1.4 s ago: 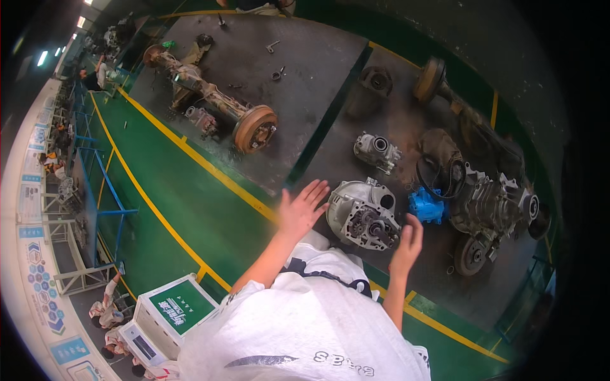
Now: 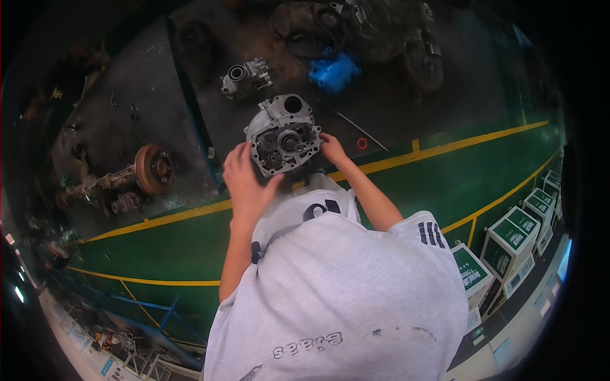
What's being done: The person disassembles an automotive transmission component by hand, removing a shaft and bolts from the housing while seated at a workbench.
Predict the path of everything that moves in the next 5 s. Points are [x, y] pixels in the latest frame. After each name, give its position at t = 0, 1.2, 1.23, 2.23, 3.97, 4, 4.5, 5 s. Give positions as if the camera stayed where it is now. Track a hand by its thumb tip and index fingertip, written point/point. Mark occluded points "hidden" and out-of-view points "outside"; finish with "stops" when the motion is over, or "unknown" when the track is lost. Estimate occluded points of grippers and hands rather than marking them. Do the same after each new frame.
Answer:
silver transmission housing: [283, 138] [263, 148] [262, 149] [271, 147] [189, 188] stops
olive-brown rag: hidden hidden hidden [331, 138] [185, 172] [181, 174] [184, 192] [189, 195]
left hand: [280, 177]/[249, 143] [232, 201]/[206, 178] [231, 202]/[205, 179] [253, 185]/[225, 167] [136, 189]/[160, 134] [137, 187]/[159, 134] [134, 191]/[147, 142] [148, 169]/[163, 128]
right hand: [314, 137]/[314, 138] [258, 180]/[265, 155] [256, 182]/[263, 157] [344, 144]/[349, 138] [202, 187]/[185, 173] [199, 184]/[187, 168] [195, 199]/[190, 181] [194, 194]/[182, 177]

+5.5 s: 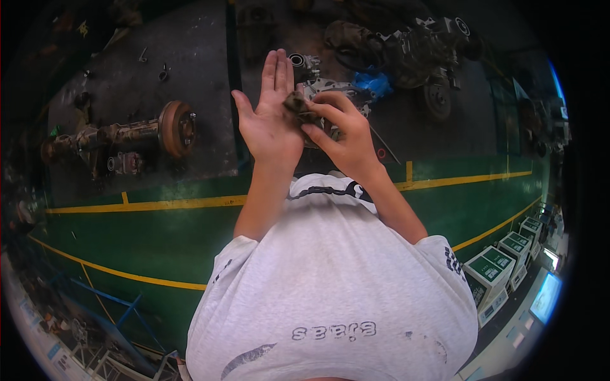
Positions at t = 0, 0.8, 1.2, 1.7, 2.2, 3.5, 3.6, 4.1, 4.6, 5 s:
silver transmission housing: [335, 97] [335, 97] [335, 97] [335, 97] [335, 97] [378, 107] [375, 104] [361, 96] [312, 122] [292, 126]
olive-brown rag: [300, 109] [291, 123] [273, 144] [294, 104] [311, 101] hidden hidden [386, 146] [386, 146] hidden
left hand: [229, 90]/[275, 54] [277, 88]/[313, 55] [240, 85]/[277, 44] [220, 114]/[277, 58] [230, 130]/[284, 53] [355, 79]/[354, 90] [353, 76]/[352, 89] [334, 111]/[333, 129] [225, 161]/[236, 169] [185, 165]/[193, 164]
right hand: [311, 127]/[307, 105] [309, 137]/[306, 120] [293, 159]/[288, 143] [305, 124]/[309, 107] [320, 123]/[326, 106] [362, 137]/[369, 141] [365, 133]/[372, 137] [347, 120]/[348, 122] [340, 109]/[345, 112] [329, 121]/[335, 126]

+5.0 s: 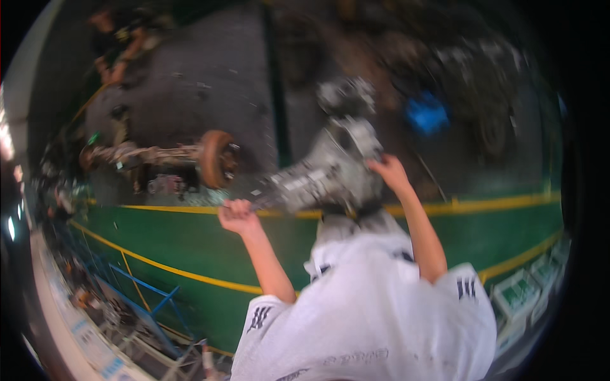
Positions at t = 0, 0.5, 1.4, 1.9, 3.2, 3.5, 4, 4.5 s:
silver transmission housing: [329, 171] [369, 169] [372, 171] [372, 167] [379, 173] [374, 171] [368, 173] [367, 171]
left hand: [219, 206]/[227, 206] [266, 180]/[273, 184] [278, 169]/[281, 175] [284, 167]/[289, 166] [269, 162]/[271, 162] [275, 172]/[273, 175] [289, 190]/[287, 187] [297, 188]/[292, 185]
right hand: [369, 163]/[376, 166] [408, 160]/[414, 167] [412, 159]/[411, 170] [416, 182]/[422, 177] [414, 216]/[428, 195] [402, 201]/[411, 204] [398, 192]/[402, 193] [400, 191]/[405, 191]

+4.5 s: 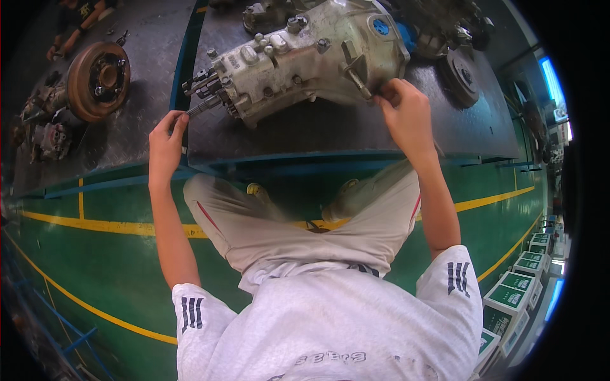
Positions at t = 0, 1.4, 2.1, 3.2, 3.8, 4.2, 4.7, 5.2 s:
silver transmission housing: [310, 62] [303, 59] [342, 58] [374, 75] [375, 79] [367, 67] [328, 42] [326, 48]
left hand: [187, 115]/[184, 121] [163, 78]/[160, 76] [337, 110]/[352, 103] [338, 121]/[352, 109] [341, 130]/[356, 114] [338, 130]/[355, 117] [364, 133]/[364, 129] [373, 139]/[372, 135]
right hand: [378, 96]/[387, 94] [369, 108]/[369, 102] [389, 94]/[398, 94] [406, 98]/[400, 104] [399, 93]/[401, 109] [400, 96]/[406, 101] [420, 104]/[418, 104] [421, 118]/[420, 113]

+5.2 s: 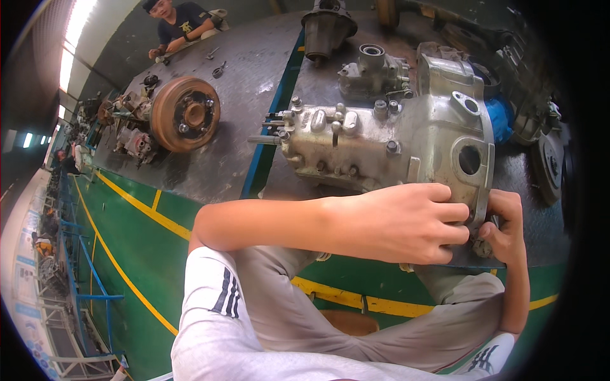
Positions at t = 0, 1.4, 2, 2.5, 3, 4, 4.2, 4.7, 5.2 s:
silver transmission housing: [400, 133] [408, 139] [406, 132] [403, 136] [403, 138] [416, 144] [421, 145] [426, 152] [428, 155]
left hand: [423, 246]/[424, 241] [425, 247]/[427, 243] [416, 243]/[421, 236] [418, 240]/[419, 235] [419, 245]/[416, 238] [405, 246]/[419, 240] [403, 244]/[422, 236] stops
right hand: [478, 231]/[486, 218] [489, 221]/[467, 217] [492, 204]/[473, 209] [494, 207]/[475, 206] [490, 205]/[471, 198] [490, 192]/[474, 212] [503, 171]/[488, 187] [475, 180]/[485, 174] [472, 162]/[480, 156]

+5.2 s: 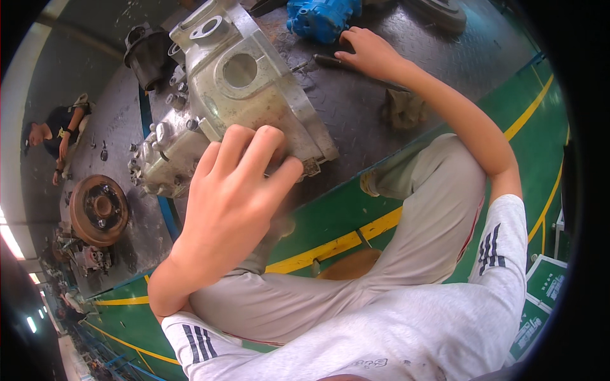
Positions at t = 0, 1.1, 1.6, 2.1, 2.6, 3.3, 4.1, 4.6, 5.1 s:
silver transmission housing: [229, 100] [241, 120] [242, 119] [244, 108] [244, 105] [234, 112] [235, 154] [240, 174] [222, 150]
left hand: [273, 193]/[282, 171] [275, 183]/[274, 167] [274, 180]/[269, 162] [276, 186]/[286, 166] [273, 194]/[286, 172] [276, 191]/[288, 171] [301, 230]/[205, 213] [196, 268]/[160, 242] [165, 241]/[143, 219]
right hand: [338, 52]/[344, 40] [340, 46]/[344, 37] [343, 43]/[345, 35] [352, 48]/[351, 39] [340, 54]/[339, 46] [337, 151]/[347, 144] [286, 30]/outside [302, 85]/[300, 53] [328, 58]/[319, 57]

